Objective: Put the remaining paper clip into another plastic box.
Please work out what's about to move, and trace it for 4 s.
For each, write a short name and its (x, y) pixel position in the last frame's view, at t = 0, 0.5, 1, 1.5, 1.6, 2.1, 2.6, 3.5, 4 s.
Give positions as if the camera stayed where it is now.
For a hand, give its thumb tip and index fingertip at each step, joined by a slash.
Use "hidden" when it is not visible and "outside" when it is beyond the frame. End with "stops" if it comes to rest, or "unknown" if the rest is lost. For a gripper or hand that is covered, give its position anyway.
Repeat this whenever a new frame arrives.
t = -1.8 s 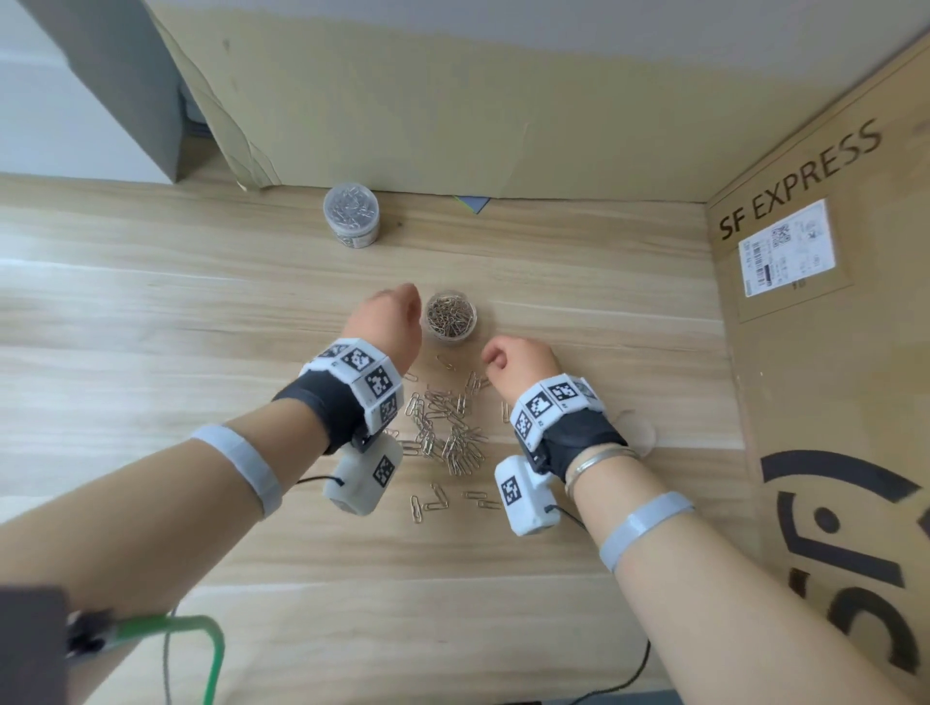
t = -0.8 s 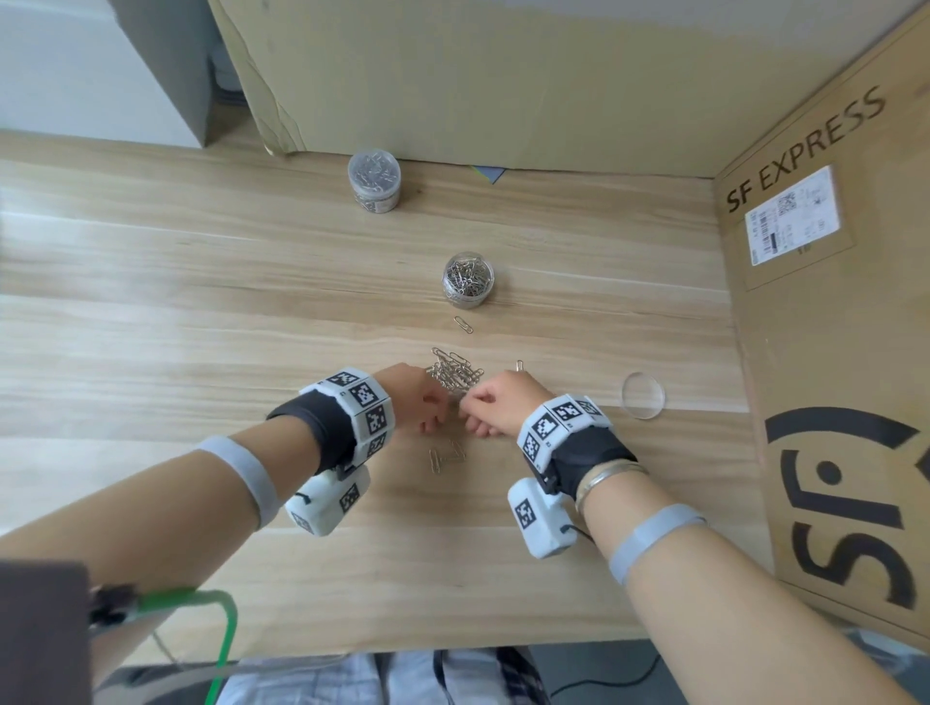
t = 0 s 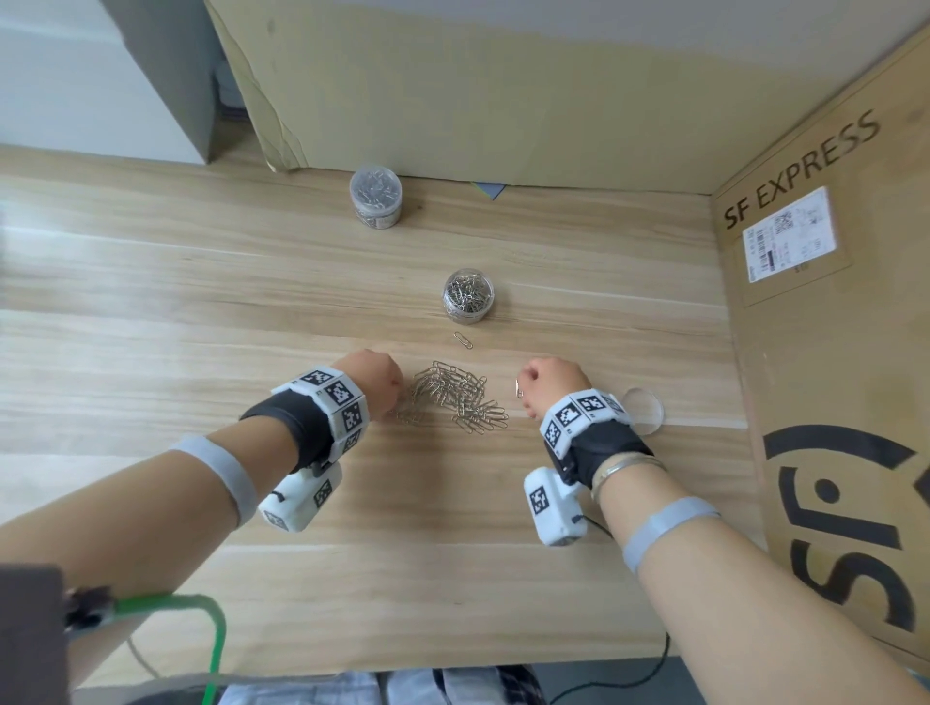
bunch of silver paper clips: (455, 394) (460, 396) (458, 389) (457, 373) (459, 370) (477, 284) (474, 284) (468, 293) (468, 293)
left hand: (385, 378)/(388, 403) (423, 353)/(438, 331) (443, 417)/(448, 343) (453, 381)/(449, 363) (450, 374)/(451, 361) (461, 285)/(462, 283) (456, 276)/(463, 269) (424, 336)/(431, 324) (431, 400)/(455, 325)
right hand: (524, 371)/(518, 392) (490, 358)/(463, 337) (460, 432)/(474, 353) (467, 382)/(462, 360) (469, 379)/(462, 361) (479, 294)/(469, 283) (481, 287)/(469, 269) (480, 371)/(484, 338) (476, 434)/(470, 359)

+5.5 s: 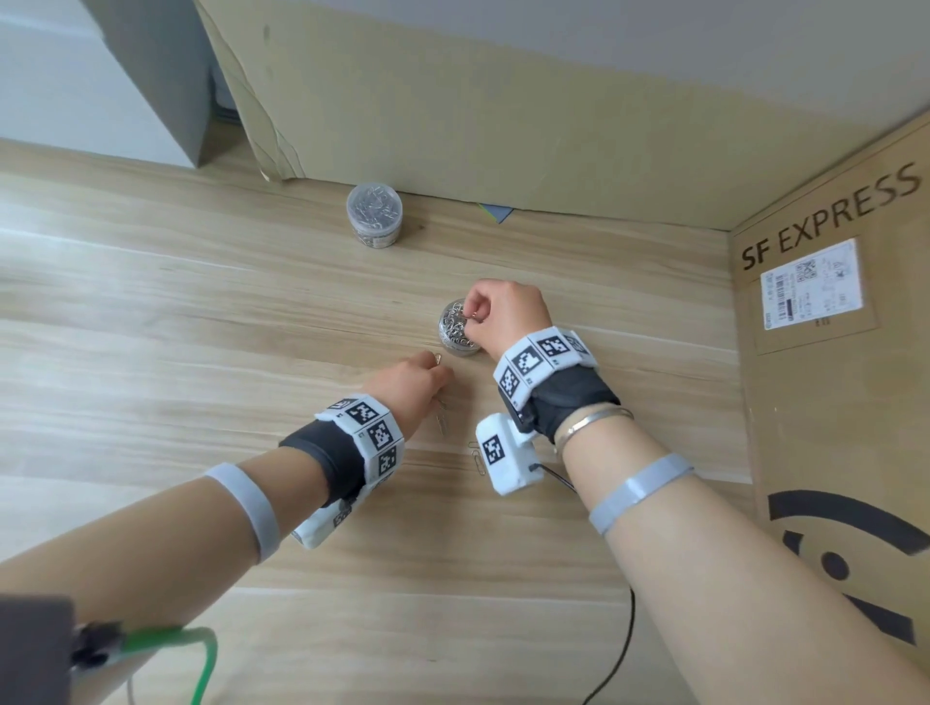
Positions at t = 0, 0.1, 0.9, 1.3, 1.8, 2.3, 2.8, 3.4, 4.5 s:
left hand: (434, 394)/(443, 379) (437, 389)/(446, 379) (458, 315)/(462, 312) (441, 375)/(434, 358) (423, 397)/(423, 365) (413, 380)/(417, 361) (414, 384)/(422, 373) (421, 347)/(439, 344) (417, 316)/(436, 293)
right hand: (476, 322)/(465, 317) (471, 320)/(464, 311) (511, 384)/(499, 383) (470, 458)/(480, 408) (490, 439)/(485, 425) (492, 434)/(475, 422) (491, 379)/(481, 377) (496, 329)/(487, 312) (448, 421)/(464, 401)

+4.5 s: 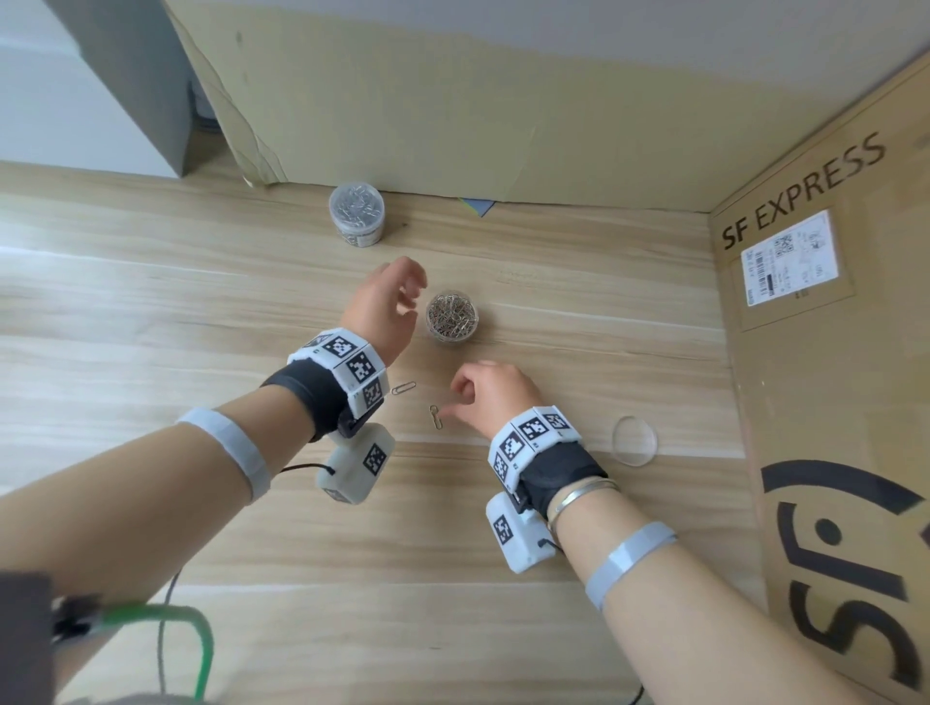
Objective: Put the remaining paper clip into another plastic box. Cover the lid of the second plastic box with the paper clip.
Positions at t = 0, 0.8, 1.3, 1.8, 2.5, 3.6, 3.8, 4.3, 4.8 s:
round clear plastic box: (450, 317) (450, 317) (450, 317) (450, 317) (457, 331) (538, 396) (539, 396) (518, 380) (508, 375)
round transparent plastic lid: (634, 440) (634, 440) (634, 440) (634, 440) (634, 440) (638, 440) (628, 436) (574, 396) (527, 381)
left hand: (403, 310)/(420, 286) (411, 388)/(409, 385) (445, 307)/(445, 300) (444, 320)/(427, 289) (460, 364)/(453, 301) (531, 427)/(534, 366) (535, 430)/(536, 367) (514, 412)/(514, 350) (518, 408)/(509, 344)
right hand: (440, 411)/(454, 392) (452, 410)/(451, 397) (484, 332)/(483, 331) (469, 312)/(463, 313) (487, 334)/(469, 331) (601, 454)/(635, 409) (598, 449)/(622, 410) (552, 409)/(562, 333) (504, 396)/(513, 335)

